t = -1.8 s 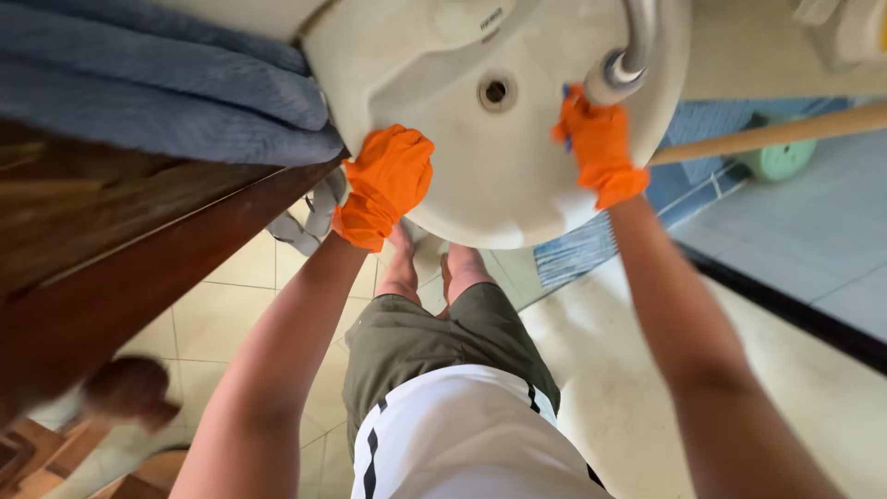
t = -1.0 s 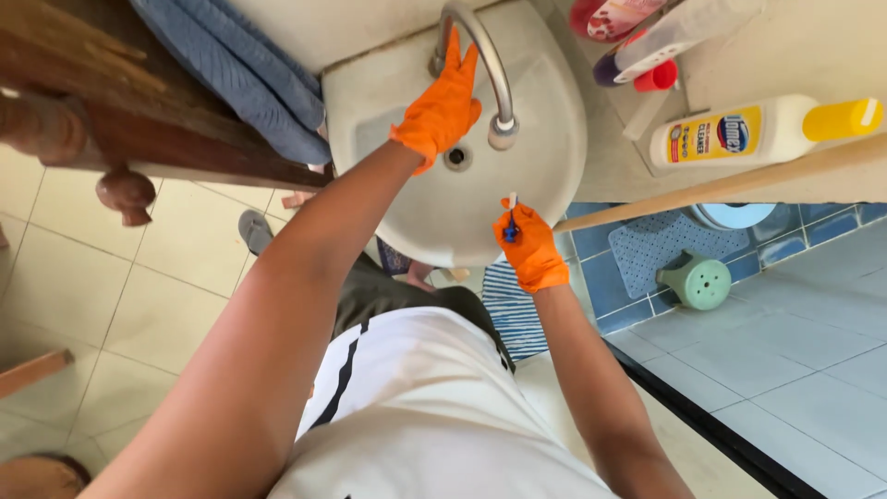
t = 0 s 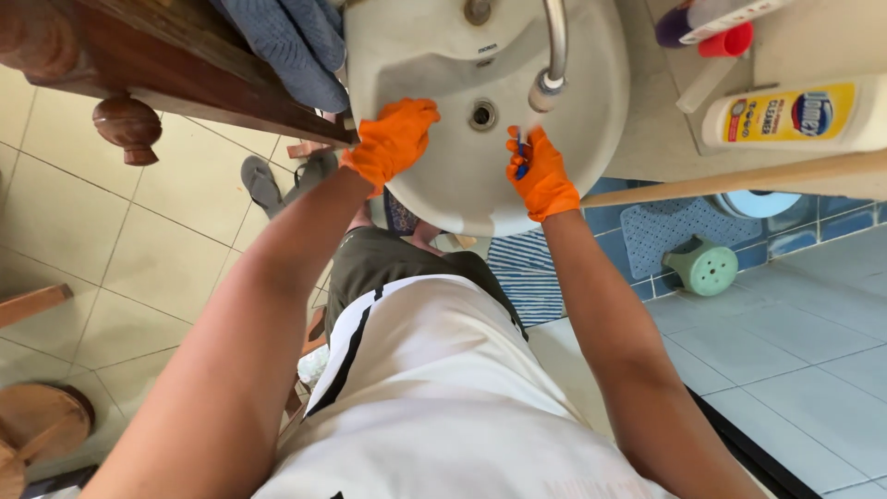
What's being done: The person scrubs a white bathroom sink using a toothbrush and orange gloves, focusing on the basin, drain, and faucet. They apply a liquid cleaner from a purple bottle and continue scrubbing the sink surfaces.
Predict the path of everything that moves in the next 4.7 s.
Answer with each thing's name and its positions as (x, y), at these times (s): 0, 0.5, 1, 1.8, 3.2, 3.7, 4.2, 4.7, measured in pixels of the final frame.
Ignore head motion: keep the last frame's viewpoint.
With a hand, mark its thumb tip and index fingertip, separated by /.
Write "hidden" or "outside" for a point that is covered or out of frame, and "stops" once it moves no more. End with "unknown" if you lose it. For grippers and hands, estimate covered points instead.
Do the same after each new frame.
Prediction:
blue and white toothbrush: (523, 155) (521, 159) (516, 143) (459, 141) (420, 126) (419, 125) (418, 122) (409, 136)
left hand: (427, 138)/(435, 121) (426, 142)/(428, 123) (430, 147)/(433, 129) (460, 156)/(452, 148) (418, 135)/(405, 136) (417, 136)/(406, 137) (415, 131)/(404, 133) (412, 146)/(408, 135)
right hand: (533, 126)/(511, 130) (530, 130)/(509, 135) (531, 122)/(528, 109) (484, 124)/(463, 127) (545, 73)/(502, 58) (534, 57)/(477, 47) (530, 81)/(485, 80) (534, 71)/(483, 74)

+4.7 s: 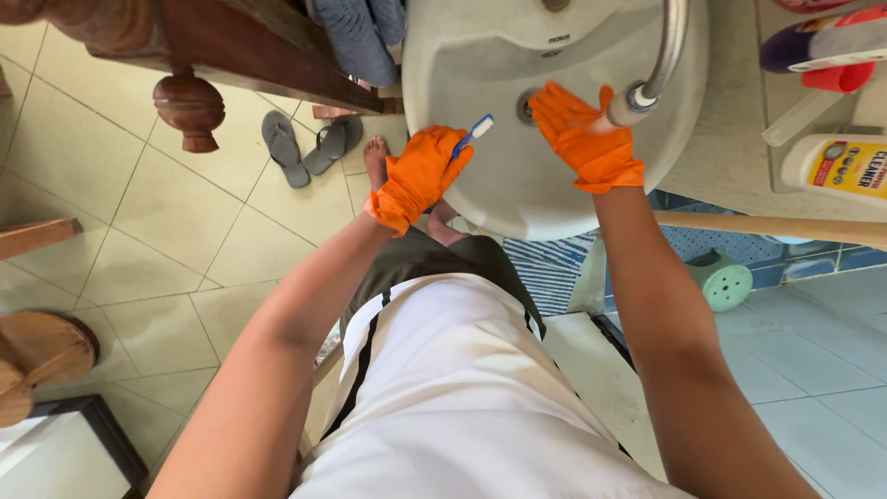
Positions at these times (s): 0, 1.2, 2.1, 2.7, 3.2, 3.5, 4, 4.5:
blue and white toothbrush: (467, 140) (450, 139) (435, 123) (436, 127) stops
left hand: (468, 151)/(465, 138) (452, 150)/(448, 137) (439, 136)/(439, 123) (439, 142)/(438, 130) stops
right hand: (606, 90)/(551, 85) (610, 59)/(537, 68) (564, 82)/(529, 111) (580, 74)/(538, 91) (573, 86)/(528, 99) (552, 117)/(519, 153) (547, 99)/(510, 123) (557, 116)/(536, 102)

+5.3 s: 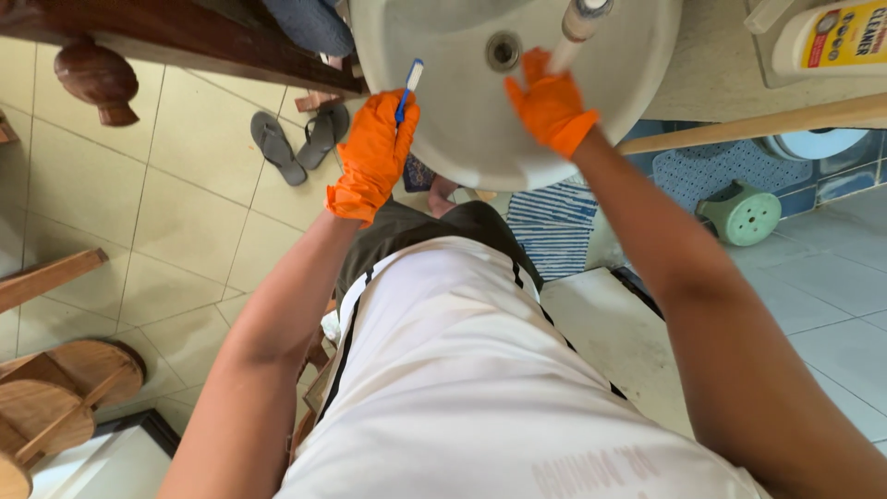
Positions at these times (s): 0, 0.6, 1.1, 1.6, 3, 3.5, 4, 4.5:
blue and white toothbrush: (407, 93) (429, 87) (447, 92) (451, 91) stops
left hand: (410, 106)/(408, 92) (430, 102)/(426, 86) (449, 110)/(437, 98) (453, 104)/(439, 96) stops
right hand: (512, 80)/(528, 49) (532, 54)/(548, 20) (605, 53)/(568, 21) (521, 78)/(558, 23) (628, 24)/(613, 20) (574, 66)/(607, 22) (604, 38)/outside (599, 63)/(623, 23)

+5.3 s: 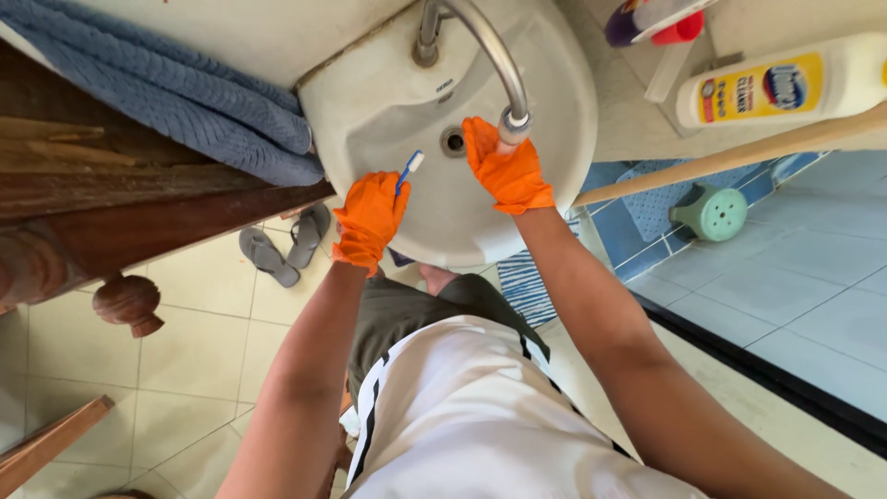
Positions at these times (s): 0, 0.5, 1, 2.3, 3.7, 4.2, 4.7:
blue and white toothbrush: (406, 173) (408, 178) (408, 176) (409, 188) stops
right hand: (497, 128)/(473, 123) (517, 91)/(518, 106) (520, 147)/(536, 120) (516, 129)/(509, 138) (510, 131)/(470, 125) (507, 156)/(474, 158) (474, 179)/(475, 179)

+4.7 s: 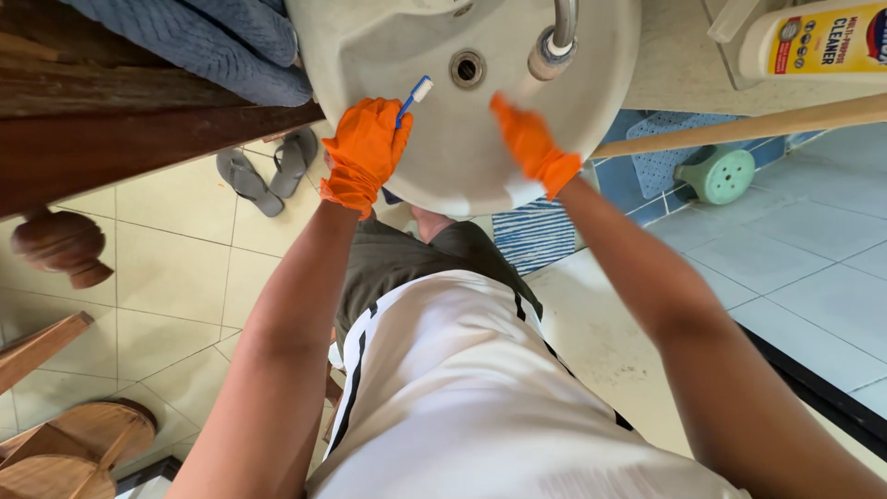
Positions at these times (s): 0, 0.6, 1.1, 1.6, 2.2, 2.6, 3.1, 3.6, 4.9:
blue and white toothbrush: (409, 103) (407, 98) (411, 104) (406, 103) (406, 105) (408, 105) (415, 104) (433, 103) (537, 127)
left hand: (409, 120)/(398, 114) (405, 112)/(393, 117) (408, 114)/(395, 119) (403, 115)/(391, 118) (403, 117)/(390, 124) (405, 118)/(392, 123) (413, 123)/(400, 121) (434, 124)/(417, 126) outside
right hand: (492, 100)/(492, 103) (514, 136)/(526, 97) (532, 117)/(501, 105) (469, 145)/(447, 128) (467, 148)/(464, 119) (469, 174)/(472, 143) (536, 107)/(509, 113) (448, 108)/(440, 111) (537, 115)/(516, 116)

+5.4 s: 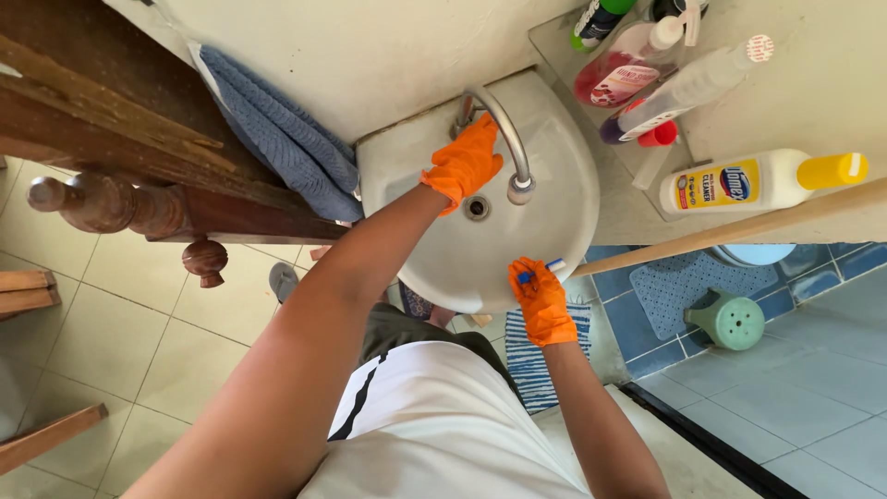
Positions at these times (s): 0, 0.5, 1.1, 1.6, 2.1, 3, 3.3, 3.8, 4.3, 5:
blue and white toothbrush: (541, 272) (542, 278) (544, 273) (519, 241) (499, 243) (452, 210) (451, 208) (434, 195) (438, 198) (445, 201)
left hand: (500, 156)/(495, 119) (497, 147)/(476, 103) (447, 226)/(447, 204) (443, 260)/(444, 238) (435, 263)/(436, 243) (436, 207)/(436, 204) (435, 206)/(434, 203) (433, 213)/(435, 208) (441, 214)/(442, 206) (439, 208)/(440, 205)
right hand: (540, 262)/(524, 260) (542, 271)/(527, 270) (546, 263)/(529, 260) (523, 234)/(512, 237) (501, 244)/(492, 242) (461, 201)/(462, 206) (461, 199)/(461, 206) (453, 187)/(453, 191) stops

